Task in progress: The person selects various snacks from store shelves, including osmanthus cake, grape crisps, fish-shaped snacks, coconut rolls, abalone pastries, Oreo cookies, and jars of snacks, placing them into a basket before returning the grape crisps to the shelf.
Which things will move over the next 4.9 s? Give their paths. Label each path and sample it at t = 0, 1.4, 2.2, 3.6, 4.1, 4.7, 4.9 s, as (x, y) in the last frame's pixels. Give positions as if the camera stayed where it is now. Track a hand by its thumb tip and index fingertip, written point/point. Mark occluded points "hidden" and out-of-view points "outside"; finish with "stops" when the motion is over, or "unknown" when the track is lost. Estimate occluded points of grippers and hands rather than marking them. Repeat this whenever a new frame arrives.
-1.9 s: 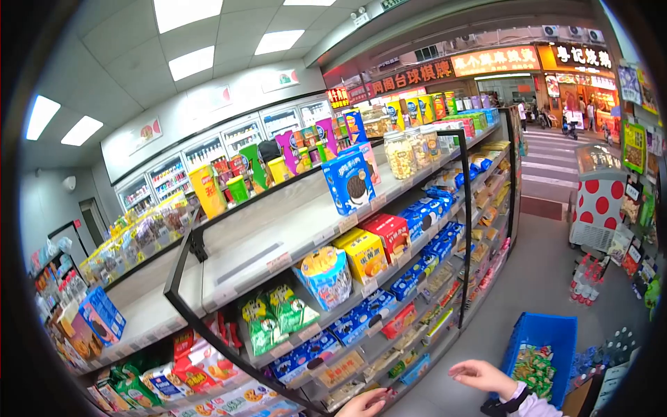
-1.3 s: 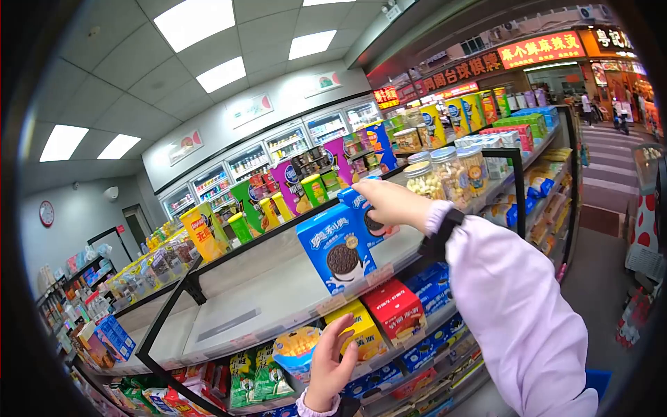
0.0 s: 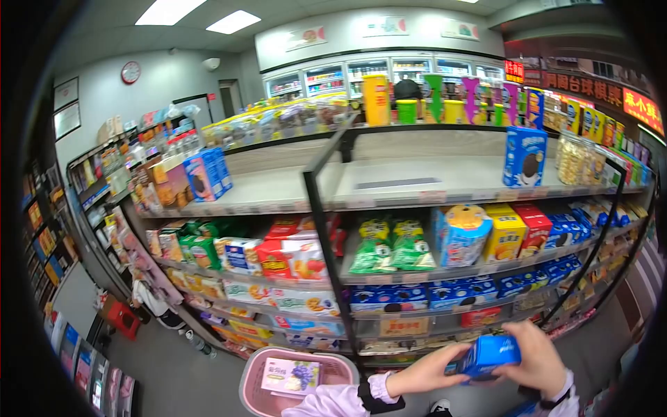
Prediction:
pink and blue Oreo box: (488, 358) (238, 411) (182, 179) (189, 183) stops
left hand: (465, 379)/(472, 344) outside/(224, 396) (174, 195)/(169, 178) unknown
right hand: (498, 373)/(507, 330) outside/(255, 415) (188, 192)/(194, 180) unknown

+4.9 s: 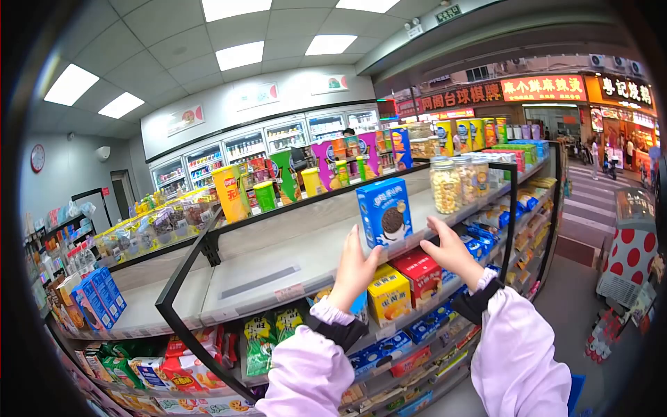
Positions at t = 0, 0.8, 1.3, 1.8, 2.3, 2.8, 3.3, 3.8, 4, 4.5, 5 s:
blue Oreo box: (386, 214) (417, 369) outside hidden hidden (91, 343) (116, 298) (113, 301) stops
left hand: (377, 249)/(353, 228) (386, 405)/(369, 368) outside unknown
right hand: (423, 245)/(431, 220) (448, 389)/(455, 365) outside unknown

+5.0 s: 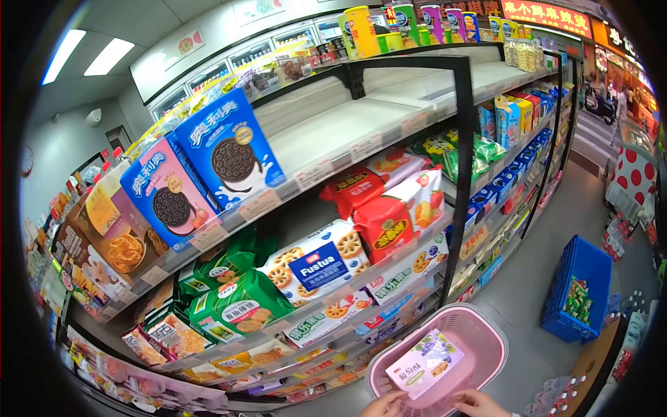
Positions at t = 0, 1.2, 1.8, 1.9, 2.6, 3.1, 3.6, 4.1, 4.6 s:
yellow-lidded jar of small round snacks: (524, 55) (524, 55) (524, 55) (524, 55) (525, 55) (560, 90) (575, 252) (562, 326) (569, 360)
left hand: (400, 403)/(404, 393) (549, 292)/(546, 284) (573, 145)/(569, 139) (573, 102)/(565, 92) (538, 59)/(528, 54) (575, 101)/(555, 84) (592, 268)/(564, 244) (571, 350)/(542, 333) (577, 379)/(551, 368)
right hand: (457, 405)/(453, 396) (599, 271)/(593, 264) (585, 148)/(579, 141) (579, 112)/(573, 105) (539, 69)/(536, 59) (578, 105)/(559, 84) (589, 268)/(563, 243) (580, 340)/(559, 313) (582, 370)/(564, 342)

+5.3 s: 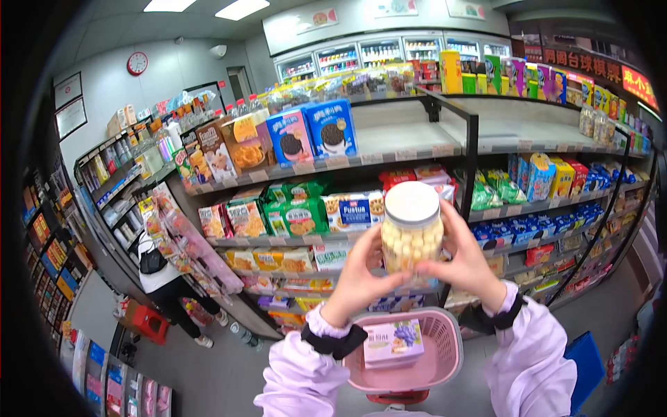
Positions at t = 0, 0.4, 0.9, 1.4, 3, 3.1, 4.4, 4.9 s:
yellow-lidded jar of small round snacks: (413, 235) (382, 111) (374, 121) (364, 125) stops
left hand: (410, 277)/(389, 222) (376, 137)/(359, 106) (359, 147)/(356, 121) (354, 149)/(351, 125) unknown
right hand: (417, 268)/(437, 203) (380, 124)/(392, 95) (370, 125)/(380, 110) (361, 128)/(369, 115) unknown

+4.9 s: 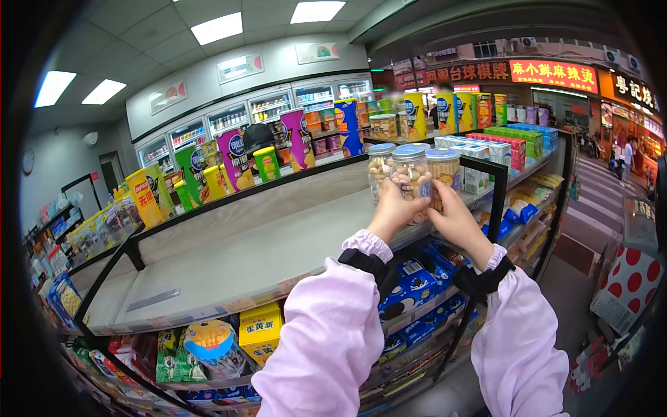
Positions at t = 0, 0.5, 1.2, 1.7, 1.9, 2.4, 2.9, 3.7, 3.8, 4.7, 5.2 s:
blue-lidded jar of biscuits: (412, 183) (400, 197) outside hidden hidden outside hidden (79, 299) (83, 299) (86, 292) (86, 292)
left hand: (425, 198)/(401, 178) (408, 235)/(369, 184) outside unknown
right hand: (430, 208)/(435, 178) (433, 244)/(441, 201) outside unknown

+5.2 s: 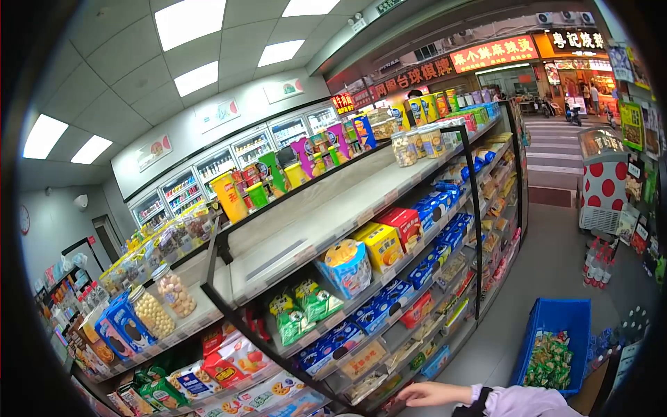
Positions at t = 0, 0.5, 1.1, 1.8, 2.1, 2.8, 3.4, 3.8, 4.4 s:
blue-lidded jar of biscuits: (403, 149) (403, 149) (403, 149) (403, 149) (397, 133) (426, 249) (287, 341) (150, 297) (171, 296)

